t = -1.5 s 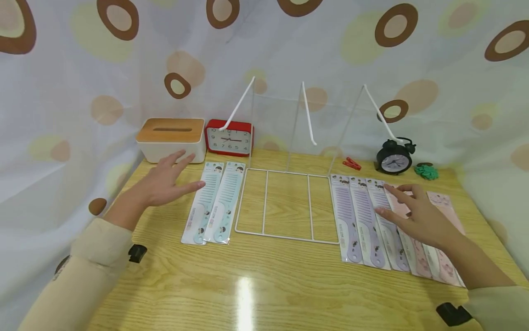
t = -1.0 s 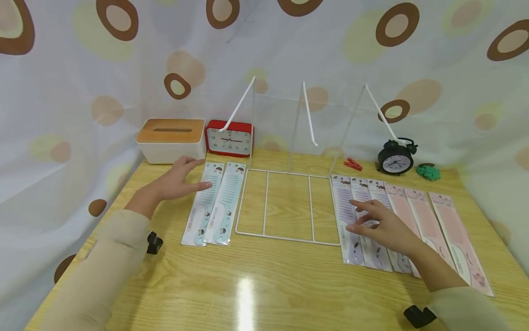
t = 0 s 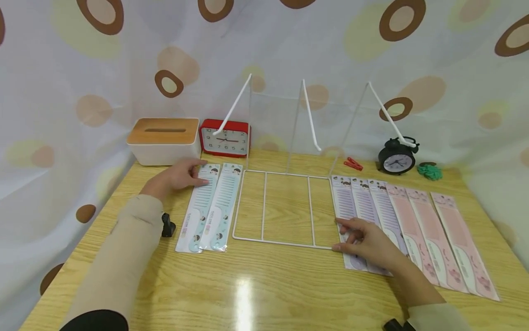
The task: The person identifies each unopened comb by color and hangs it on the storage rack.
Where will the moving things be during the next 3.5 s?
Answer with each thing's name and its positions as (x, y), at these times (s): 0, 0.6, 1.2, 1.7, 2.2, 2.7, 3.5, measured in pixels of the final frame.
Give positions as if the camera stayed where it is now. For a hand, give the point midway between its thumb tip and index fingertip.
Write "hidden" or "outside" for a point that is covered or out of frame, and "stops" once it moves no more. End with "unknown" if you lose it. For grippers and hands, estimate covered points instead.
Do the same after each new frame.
packaged light blue comb: (198, 207) (197, 211) (187, 225) (209, 200) (220, 183) (218, 190) (251, 132)
left hand: (217, 171) (216, 175) (201, 174) (215, 159) (224, 135) (224, 128) (245, 109)

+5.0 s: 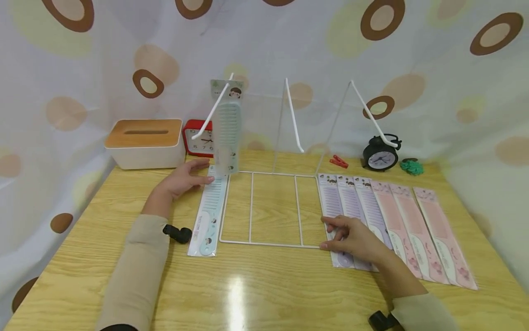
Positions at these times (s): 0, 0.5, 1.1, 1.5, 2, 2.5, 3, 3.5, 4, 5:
packaged light blue comb: (209, 211) (207, 219) (203, 228) (202, 194) (196, 186) (224, 147) stops
packaged purple comb: (332, 209) (332, 209) (332, 209) (332, 209) (332, 209) (332, 209) (332, 209) (332, 209) (332, 209) (335, 219)
left hand: (220, 169) (221, 175) (210, 173) (203, 152) (205, 142) (218, 139) (222, 138) (217, 138) (220, 179) (235, 226)
right hand: (325, 229) (324, 228) (324, 228) (325, 228) (324, 227) (324, 228) (324, 227) (324, 228) (333, 203) (330, 184)

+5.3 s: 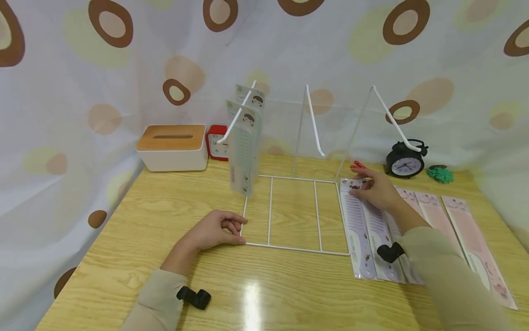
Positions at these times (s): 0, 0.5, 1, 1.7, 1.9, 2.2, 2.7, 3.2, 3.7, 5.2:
packaged purple comb: (357, 227) (359, 223) (351, 229) hidden hidden hidden (306, 166) (296, 139) (299, 136) (299, 131)
right hand: (353, 180) (360, 168) (374, 172) (343, 163) (335, 154) (334, 152) (326, 131) (319, 109) (321, 107) (365, 187)

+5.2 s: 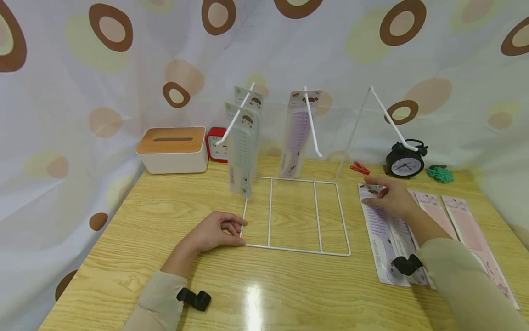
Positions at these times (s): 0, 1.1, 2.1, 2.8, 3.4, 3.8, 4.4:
packaged purple comb: (380, 233) (373, 235) (314, 214) (307, 219) (297, 167) (294, 153) (297, 154)
right hand: (365, 188) (374, 172) (337, 170) (326, 154) (323, 129) (323, 119) (326, 119)

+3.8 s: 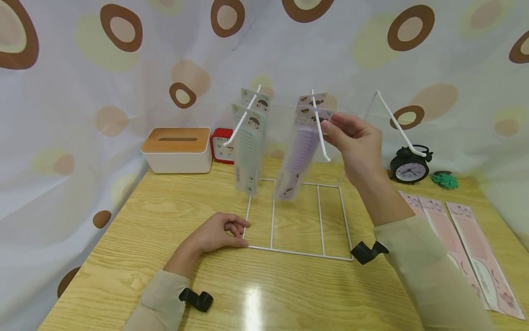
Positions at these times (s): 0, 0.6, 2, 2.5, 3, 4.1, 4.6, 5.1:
packaged purple comb: (406, 241) (406, 241) (406, 241) (406, 241) (404, 238) (391, 252) (390, 266) (352, 239)
right hand: (329, 122) (332, 122) (374, 184) (385, 194) (385, 197) (390, 184) (393, 197) (366, 184)

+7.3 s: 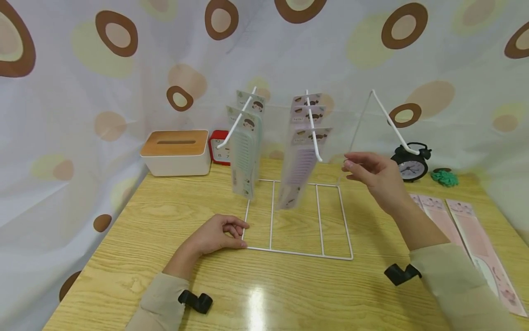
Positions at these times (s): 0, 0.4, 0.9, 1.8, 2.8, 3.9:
packaged pink comb: (416, 201) (416, 201) (416, 201) (420, 244) (412, 230) (393, 206)
right hand: (347, 161) (371, 170) (396, 183) (397, 196) (420, 171) (427, 150)

